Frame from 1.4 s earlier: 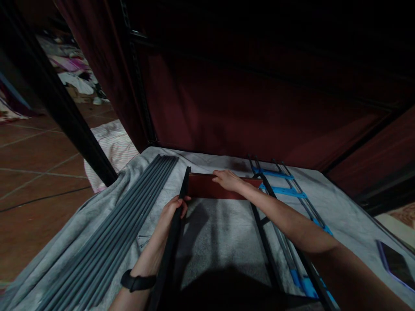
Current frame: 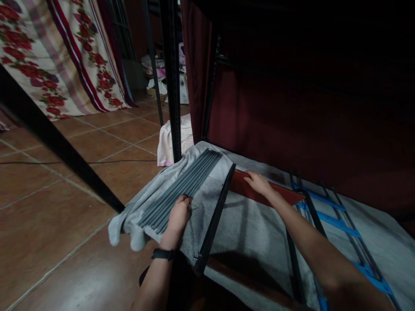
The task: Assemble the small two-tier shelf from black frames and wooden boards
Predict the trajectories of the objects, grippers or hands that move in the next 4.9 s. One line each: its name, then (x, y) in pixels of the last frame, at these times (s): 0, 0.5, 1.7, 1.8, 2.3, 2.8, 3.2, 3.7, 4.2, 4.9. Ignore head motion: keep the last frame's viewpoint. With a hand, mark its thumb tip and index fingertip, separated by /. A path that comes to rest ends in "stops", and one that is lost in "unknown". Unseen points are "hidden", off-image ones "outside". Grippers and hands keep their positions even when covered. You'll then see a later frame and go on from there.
reddish-brown wooden board: (263, 191) (264, 190) (250, 187) (249, 188) (252, 188) (253, 186) (253, 186) (255, 186) (259, 187) (258, 187)
black metal side frame: (215, 216) (215, 216) (221, 210) (221, 210) (221, 211) (221, 210) (220, 210) (221, 210) (219, 209) (218, 208)
left hand: (190, 205)/(194, 204) (191, 206)/(193, 209) (223, 169)/(224, 171) (222, 168)/(223, 170) (225, 168)/(227, 171) (227, 169)/(230, 169) (229, 168)/(231, 169) (229, 169)/(233, 167) (231, 170)/(232, 165) (233, 167)/(231, 170)
right hand: (245, 179)/(243, 175) (245, 179)/(243, 174) (241, 176)/(235, 168) stops

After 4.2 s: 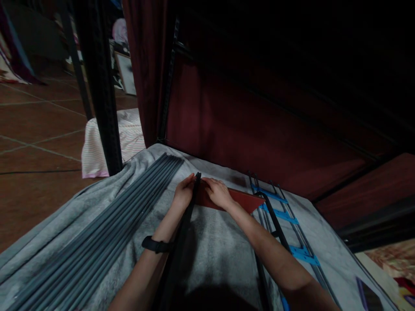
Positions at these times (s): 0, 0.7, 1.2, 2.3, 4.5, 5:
black metal side frame: (181, 235) (179, 236) (179, 236) (178, 245) (183, 246) (183, 246)
left hand: (196, 182)/(196, 175) (197, 179)/(196, 181) (197, 178)/(196, 184) (185, 194)/(183, 196) (189, 196)/(188, 195) (188, 198)/(188, 198)
right hand: (207, 188)/(200, 180) (206, 187)/(201, 179) (205, 186)/(201, 179) (201, 186)/(192, 176) stops

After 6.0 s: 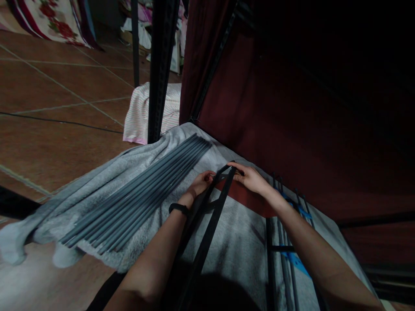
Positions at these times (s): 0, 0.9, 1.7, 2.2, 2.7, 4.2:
reddish-brown wooden board: (249, 195) (250, 196) (257, 196) (258, 195) (254, 196) (260, 200)
black metal side frame: (203, 226) (201, 224) (205, 208) stops
black metal side frame: (285, 255) (285, 255) (285, 255) (285, 255) (281, 273) (286, 270)
left hand: (214, 181)/(215, 178) (209, 178)/(210, 178) (200, 159)/(199, 157) (291, 212)/(295, 198) (292, 214)/(299, 204) (299, 217)/(298, 210)
right hand: (233, 177)/(226, 165) (229, 176)/(222, 164) (327, 246)/(316, 235) unknown

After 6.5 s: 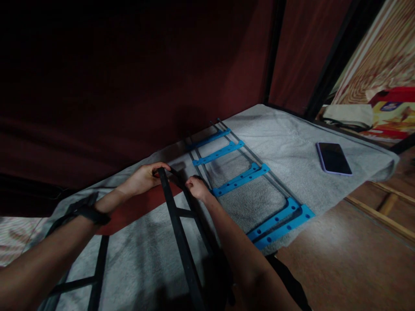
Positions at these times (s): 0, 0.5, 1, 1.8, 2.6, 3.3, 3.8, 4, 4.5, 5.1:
small metal screw: hidden hidden hidden hidden (175, 172) (172, 174) (170, 173) stops
right hand: (189, 186)/(186, 188) (191, 187)/(187, 188) (192, 187)/(187, 188) (191, 186)/(187, 188) (181, 169)/(176, 170) (177, 171)/(173, 174) (174, 171)/(169, 174) (172, 172)/(167, 175) (174, 172)/(169, 174) (170, 172)/(166, 176)

